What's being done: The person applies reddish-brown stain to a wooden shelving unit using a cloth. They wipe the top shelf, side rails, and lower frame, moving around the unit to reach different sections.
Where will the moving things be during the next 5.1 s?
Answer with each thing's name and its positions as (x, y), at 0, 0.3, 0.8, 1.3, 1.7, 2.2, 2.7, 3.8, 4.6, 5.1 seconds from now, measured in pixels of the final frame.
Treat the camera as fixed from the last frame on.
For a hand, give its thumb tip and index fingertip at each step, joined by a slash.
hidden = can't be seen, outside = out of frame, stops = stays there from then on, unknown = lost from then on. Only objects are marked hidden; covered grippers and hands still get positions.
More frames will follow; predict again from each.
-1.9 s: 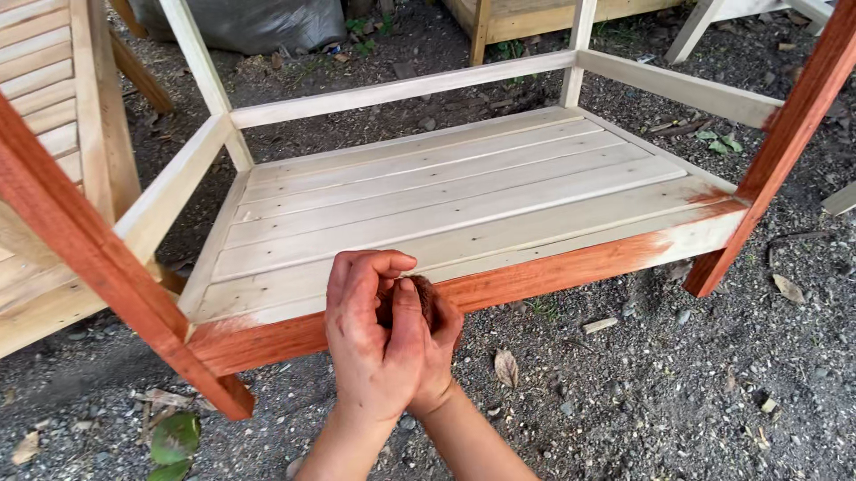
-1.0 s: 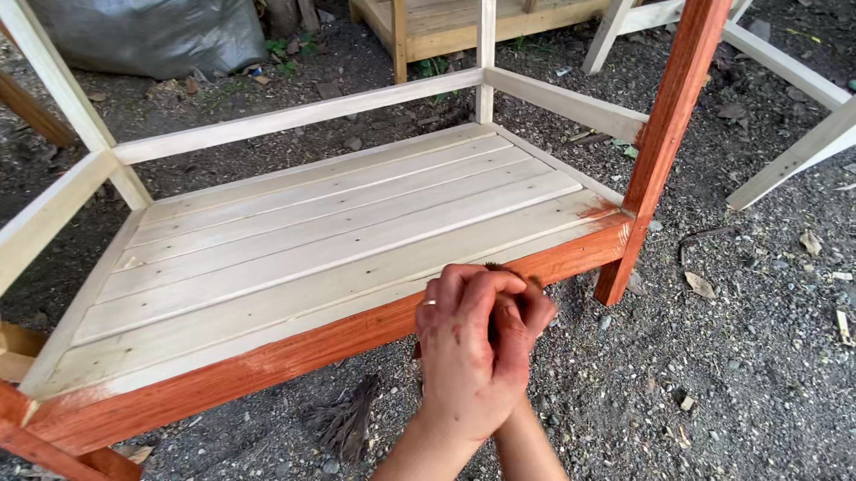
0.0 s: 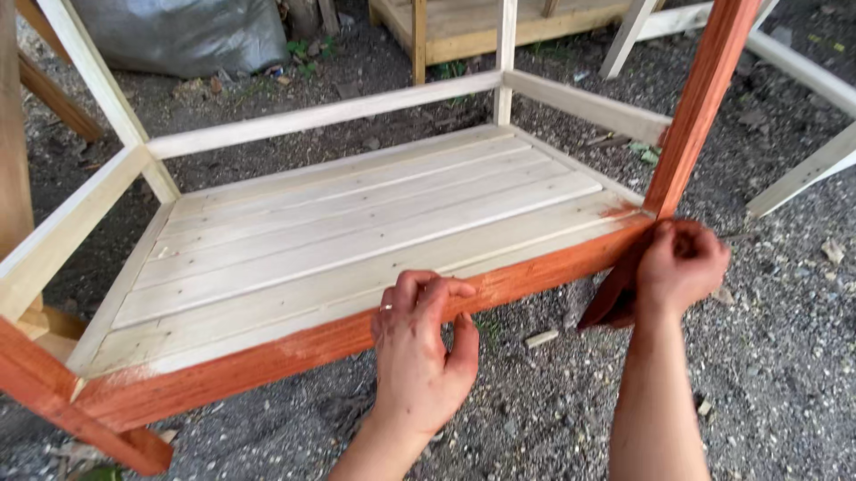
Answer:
reddish-brown stained cloth: (626, 283) (611, 299) (551, 322) (525, 306) (634, 249) (410, 290) (89, 387) (166, 369) (406, 298) (323, 313)
left hand: (462, 324)/(465, 296) (474, 333)/(480, 306) (477, 334)/(479, 308) (425, 322)/(424, 294) (377, 313)/(371, 285) (209, 319)/(195, 292) outside outside outside (71, 278)/(54, 240)
right hand: (661, 229)/(667, 235) (633, 251)/(644, 252) (586, 275)/(597, 280) (522, 282)/(532, 280) (671, 205)/(681, 204) (384, 288)/(401, 279) outside (81, 357)/(99, 320) (378, 299)/(361, 261) (329, 334)/(294, 300)

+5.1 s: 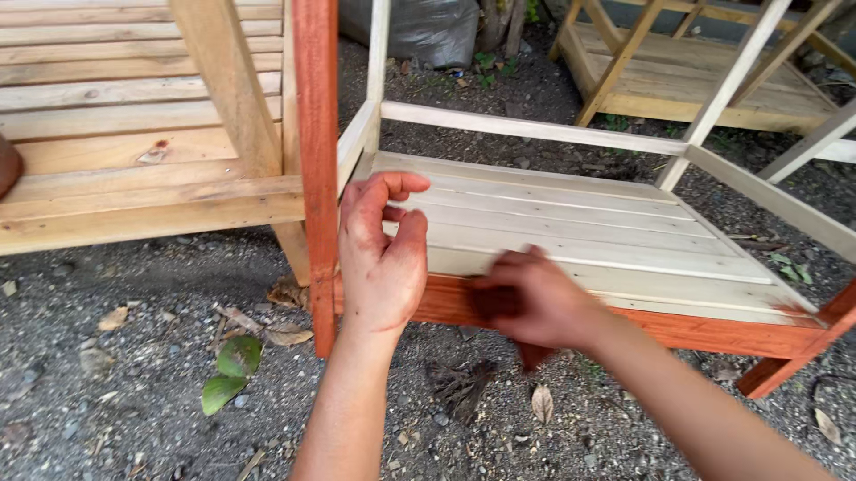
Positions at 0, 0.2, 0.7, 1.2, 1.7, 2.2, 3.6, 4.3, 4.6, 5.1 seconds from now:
reddish-brown stained cloth: (506, 310) (726, 345) (598, 347) (785, 371) (622, 346) (814, 344) (784, 460) (749, 390) (762, 373) (726, 466)
left hand: (412, 219)/(419, 191) (467, 252)/(482, 226) (569, 327)/(585, 298) (575, 358)/(592, 307) (563, 350)/(573, 284) (584, 378)/(599, 312) (611, 375)/(624, 318) (585, 359)/(595, 300) (579, 355)/(587, 297) (584, 364)/(592, 299)
right hand: (506, 329)/(483, 289) (701, 349)/(680, 305) (574, 326)/(566, 297) (756, 337)/(751, 308) (616, 343)/(608, 306) (799, 369)/(794, 319) (780, 441)/(795, 396) (765, 420)/(742, 387) (765, 391)/(758, 369) (730, 445)/(717, 425)

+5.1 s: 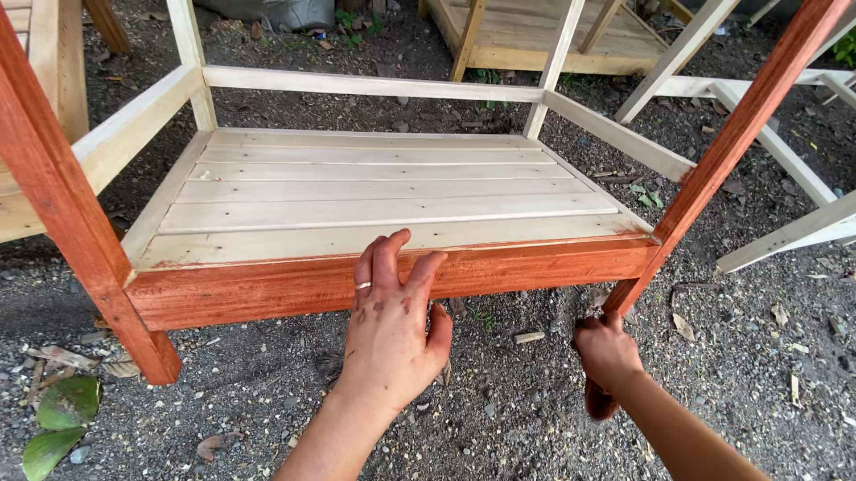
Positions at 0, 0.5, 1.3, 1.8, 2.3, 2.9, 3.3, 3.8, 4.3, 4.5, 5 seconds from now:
reddish-brown stained cloth: (594, 377) (599, 367) (560, 280) (548, 308) (495, 303) (457, 257) (421, 259) (144, 286) (524, 288) (585, 288) (126, 285)
left hand: (434, 317)/(436, 250) (467, 357)/(486, 280) (478, 290)/(517, 296) (466, 285)/(507, 289) (408, 273)/(433, 276) (343, 267)/(335, 259) (308, 245)/(301, 236) (40, 259)/(20, 250) (220, 196)/(210, 182) (154, 175)/(142, 160) outside
right hand: (595, 358)/(585, 343) (601, 344)/(583, 313) (596, 281)/(607, 241) (590, 297)/(555, 248) (494, 316)/(501, 245) (430, 286)/(454, 225) (424, 277)/(410, 230) (152, 331)/(108, 324) (541, 318)/(511, 324) (594, 317)/(566, 300) (80, 353)/(46, 328)

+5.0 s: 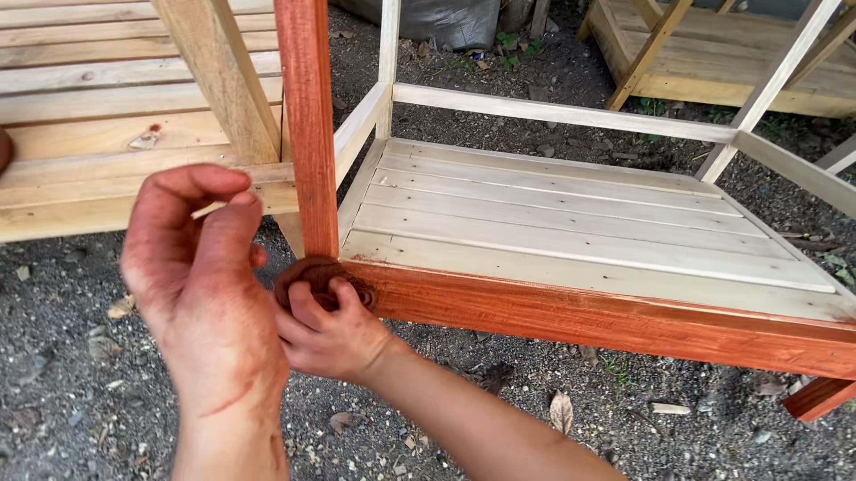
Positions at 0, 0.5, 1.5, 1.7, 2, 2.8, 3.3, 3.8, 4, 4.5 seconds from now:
reddish-brown stained cloth: (318, 283) (748, 369) (746, 362) (787, 362) outside hidden hidden hidden hidden hidden
left hand: (250, 198)/(241, 186) (566, 304)/(564, 277) (663, 382)/(674, 327) (719, 385)/(728, 315) (837, 360)/(831, 277) unknown
right hand: (278, 334)/(262, 309) (741, 411)/(726, 404) (707, 390)/(750, 357) (736, 371)/(814, 352) outside unknown

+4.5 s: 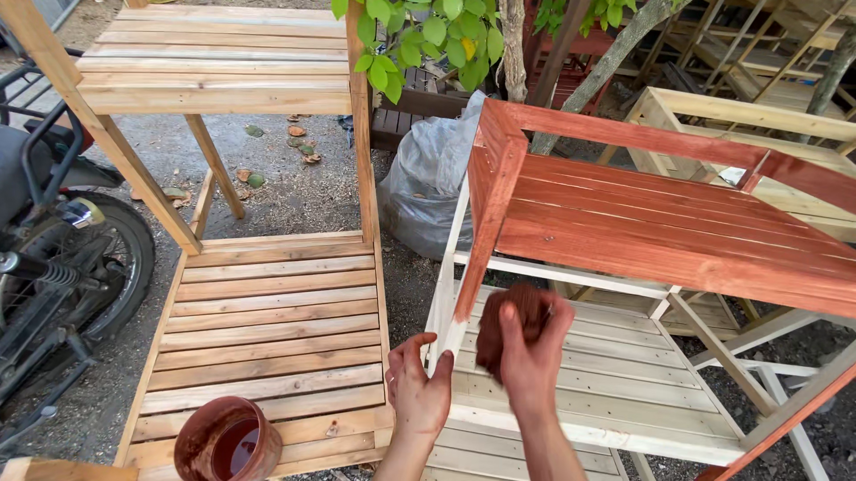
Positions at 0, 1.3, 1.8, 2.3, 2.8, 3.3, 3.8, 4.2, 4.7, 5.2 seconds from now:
reddish-brown stained cloth: (511, 325) (431, 433) (467, 393) (436, 451) (453, 411) outside (432, 449) (463, 374) (496, 316) (475, 398)
left hand: (451, 350)/(431, 331) (400, 456)/(394, 430) (402, 432)/(401, 409) (385, 444)/(386, 422) (398, 434)/(398, 412) (389, 468)/(390, 445) (395, 457)/(395, 432) (412, 431)/(414, 406) (417, 387)/(418, 367) (428, 362)/(428, 343)
right hand: (507, 309)/(541, 292) (415, 446)/(431, 428) (461, 390)/(482, 397) (431, 439)/(457, 441) (459, 398)/(480, 403) (425, 467)/(450, 468) (438, 434)/(457, 440) (466, 361)/(486, 361) (476, 321)/(494, 306) (477, 379)/(490, 374)

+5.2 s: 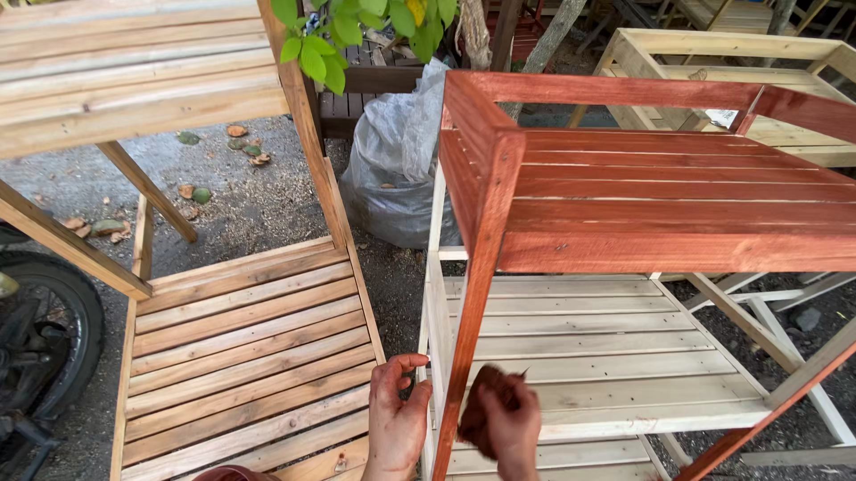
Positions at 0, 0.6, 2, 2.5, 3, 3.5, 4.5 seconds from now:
reddish-brown stained cloth: (484, 405) (479, 316) (470, 317) (468, 319) (455, 392) (450, 427) outside
left hand: (428, 385)/(423, 362) (414, 345)/(410, 324) (431, 362)/(429, 304) (434, 360)/(434, 303) (433, 371)/(435, 302) (442, 388)/(433, 311) (447, 445)/(433, 394)
right hand: (483, 384)/(496, 374) (467, 305)/(471, 295) (458, 319)/(460, 295) (459, 342)/(465, 301) (449, 388)/(448, 360) (434, 441)/(441, 406) (473, 480)/(460, 474)

